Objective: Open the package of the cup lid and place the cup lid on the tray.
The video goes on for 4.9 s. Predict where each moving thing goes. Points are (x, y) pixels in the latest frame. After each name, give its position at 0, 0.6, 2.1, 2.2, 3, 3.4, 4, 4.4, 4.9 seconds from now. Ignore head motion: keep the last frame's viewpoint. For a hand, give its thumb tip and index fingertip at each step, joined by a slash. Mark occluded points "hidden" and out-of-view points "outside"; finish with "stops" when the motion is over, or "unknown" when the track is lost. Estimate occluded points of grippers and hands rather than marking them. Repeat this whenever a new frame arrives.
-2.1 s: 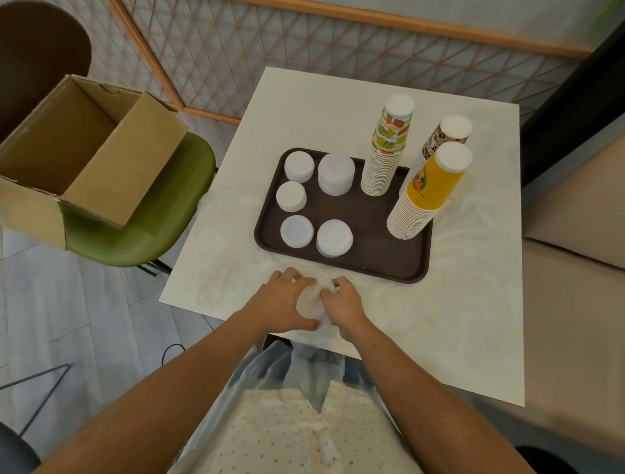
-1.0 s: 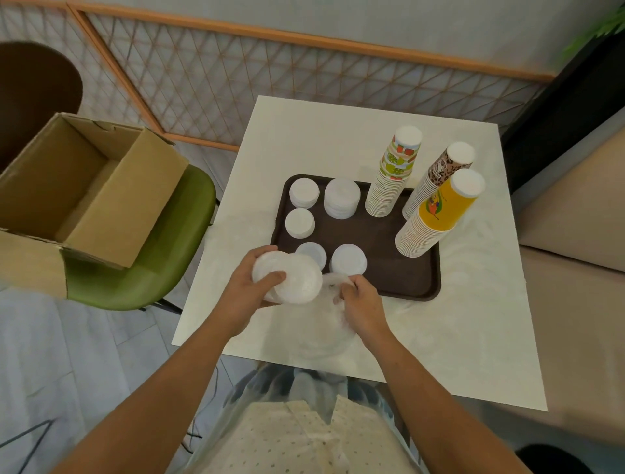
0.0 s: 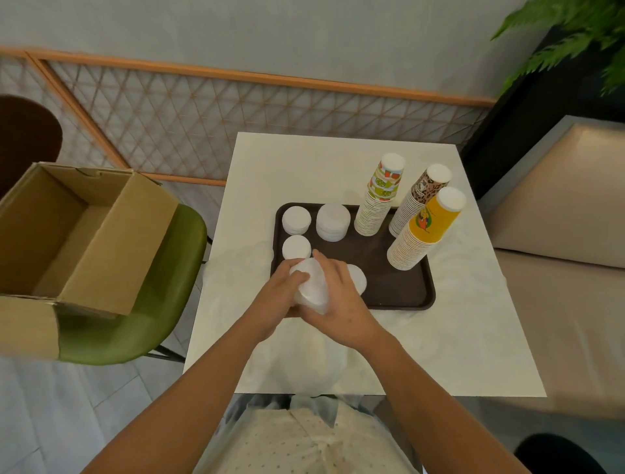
clear plastic bag: (309, 362) (309, 362) (309, 362) (309, 362) (309, 362) (309, 362) (309, 362) (286, 350) (313, 330)
stack of large white lids: (310, 283) (297, 293) (286, 284) (284, 286) (281, 291) (282, 289) (277, 291) (277, 289) (305, 291)
short stack of large white lids: hidden hidden (347, 245) (349, 244) (335, 245) (334, 247) (333, 241) stops
left hand: (303, 272)/(308, 260) (288, 268)/(308, 276) (288, 273)/(286, 267) (288, 276)/(281, 276) (280, 281)/(281, 283) (284, 279)/(282, 282) (273, 281)/(279, 283) (274, 280)/(276, 279) (303, 278)/(310, 280)
right hand: (295, 306)/(316, 253) (281, 312)/(301, 261) (334, 252)/(357, 231) (336, 251)/(361, 231) (323, 256)/(341, 237) (320, 257)/(340, 236) (283, 330)/(304, 318) (308, 324)/(313, 325) (328, 279)/(325, 287)

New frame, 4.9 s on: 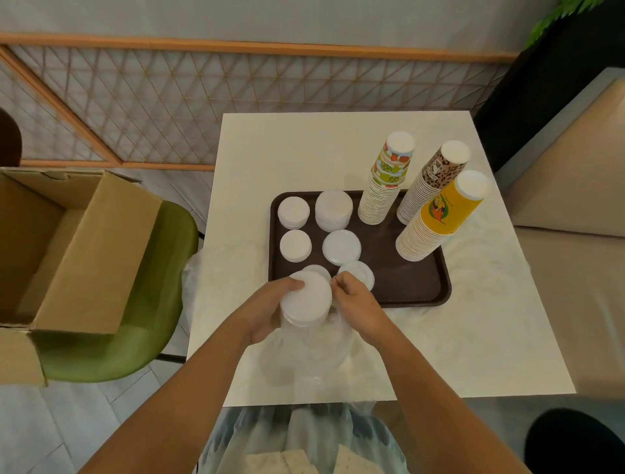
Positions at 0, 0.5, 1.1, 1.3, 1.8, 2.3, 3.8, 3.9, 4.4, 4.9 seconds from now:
clear plastic bag: (316, 344) (336, 333) (300, 314) (280, 319) (266, 324) (273, 314) (308, 299) stops
stack of large white lids: (306, 298) (321, 273) (335, 247) (338, 242) (335, 242) (334, 245) (339, 244) (339, 244) (340, 243) (335, 243)
left hand: (303, 285)/(311, 284) (324, 242)/(327, 251) (284, 275)/(263, 255) (266, 285)/(257, 277) (261, 290)/(255, 287) (267, 284)/(263, 281) (310, 265)/(292, 246) stops
right hand: (331, 282)/(327, 290) (308, 290)/(324, 240) (326, 257)/(352, 222) (328, 248)/(359, 218) (319, 249)/(353, 220) (317, 255)/(350, 226) (320, 254)/(356, 219) (323, 254)/(350, 223) (327, 255)/(341, 233) (324, 259)/(338, 233)

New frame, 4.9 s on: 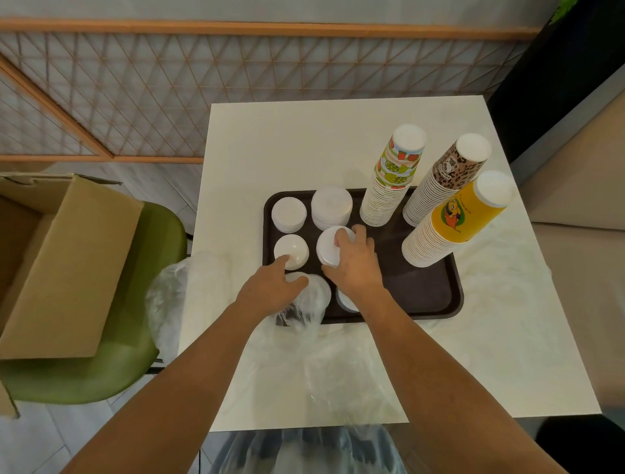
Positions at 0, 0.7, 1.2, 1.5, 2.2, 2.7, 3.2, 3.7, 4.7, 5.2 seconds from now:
clear plastic bag: (305, 311) (304, 301) (287, 306) (278, 310) (303, 317) (283, 342) (253, 351) (279, 368) (276, 367) (257, 365)
left hand: (304, 276)/(287, 255) (301, 266)/(294, 252) (290, 276)/(296, 251) (285, 287)/(284, 302) (268, 309)/(253, 326) (194, 341)/(204, 342) (153, 344)/(173, 353) (236, 383)/(216, 363) (204, 325)/(200, 325) (228, 313)/(222, 315)
right hand: (323, 268)/(338, 238) (329, 256)/(342, 240) (307, 281)/(317, 251) (299, 270)/(283, 274) (345, 287)/(333, 295) (355, 310)/(343, 309) (340, 325)/(329, 325) (335, 338)/(331, 319) (346, 355)/(346, 351) (264, 388)/(261, 361)

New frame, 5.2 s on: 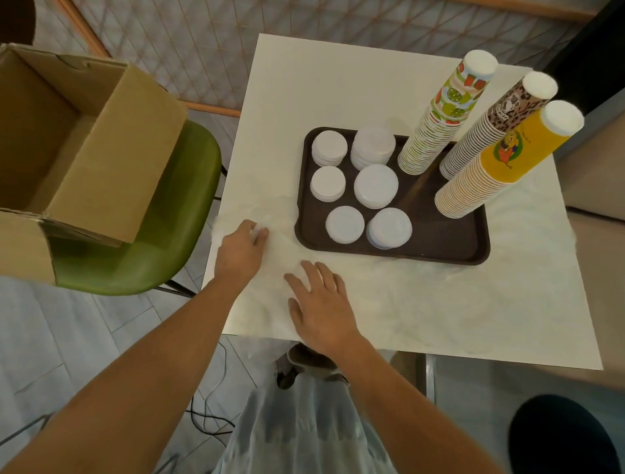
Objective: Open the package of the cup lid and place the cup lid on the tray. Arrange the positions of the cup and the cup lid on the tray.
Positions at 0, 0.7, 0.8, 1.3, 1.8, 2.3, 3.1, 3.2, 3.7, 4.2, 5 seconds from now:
clear plastic bag: (283, 283) (312, 280) stops
left hand: (264, 227)/(255, 232) (293, 267)/(291, 240) (295, 266)/(290, 239) (312, 261)/(290, 225) (321, 252)/(294, 214) (310, 259)/(287, 225) (298, 242)/(283, 219) (301, 247)/(286, 216) (292, 237)/(279, 209) (334, 205)/(326, 177) (366, 238)/(361, 213)
right hand: (293, 298)/(291, 275) (315, 299)/(314, 268) (322, 299)/(323, 269) (318, 269)/(319, 258) (323, 274)/(321, 254) (337, 289)/(336, 262) (341, 285)/(340, 267) (344, 285)/(346, 266) (349, 283)/(350, 265) (386, 240)/(392, 216) (384, 233)/(399, 209)

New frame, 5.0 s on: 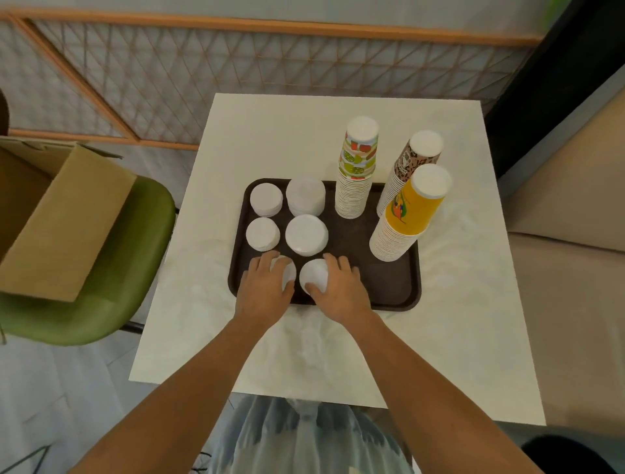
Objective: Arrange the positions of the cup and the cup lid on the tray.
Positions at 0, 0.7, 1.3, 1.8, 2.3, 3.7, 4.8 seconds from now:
medium stack of white lids: (317, 277) (318, 278) (317, 277) (320, 276) (345, 274) stops
stack of yellow paper cups: (410, 212) (410, 212) (410, 212) (410, 212) (410, 212) (407, 211) (396, 209)
left hand: (290, 287)/(285, 263) (286, 285)/(277, 265) (272, 280)/(271, 263) (273, 280)/(273, 269) (280, 278)/(280, 270) (312, 245)/(310, 232) (314, 245)/(319, 235)
right hand: (307, 282)/(328, 255) (307, 294)/(309, 268) (302, 294)/(306, 272) (313, 294)/(313, 277) (338, 294)/(339, 280) (371, 240)/(411, 223) (367, 248)/(407, 221)

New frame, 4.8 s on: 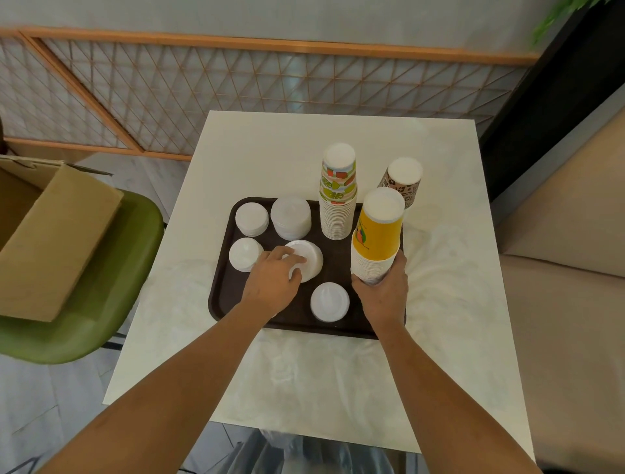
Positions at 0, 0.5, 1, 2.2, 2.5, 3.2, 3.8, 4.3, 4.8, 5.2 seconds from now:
low stack of white lids: (267, 304) (267, 304) (267, 304) (265, 298) (269, 300) (265, 298) (328, 242) (360, 262) stops
stack of yellow paper cups: (377, 236) (381, 245) (385, 245) (385, 245) (385, 245) (387, 243) (403, 246) (427, 254) stops
left hand: (296, 269)/(302, 258) (294, 266)/(300, 255) (311, 227)/(292, 202) (277, 304)/(273, 282) (282, 306)/(260, 271) (278, 298)/(261, 279) (335, 243)/(318, 215) (365, 263)/(354, 239) (357, 253)/(349, 231) (341, 307)/(339, 281)
right hand: (351, 272)/(392, 246) (352, 279)/(394, 254) (360, 294)/(393, 275) (324, 321)/(333, 301) (325, 322)/(333, 301) (347, 271)/(389, 254) (362, 276)/(400, 255) (381, 284)/(418, 263) (384, 286)/(421, 264) (380, 289)/(418, 266)

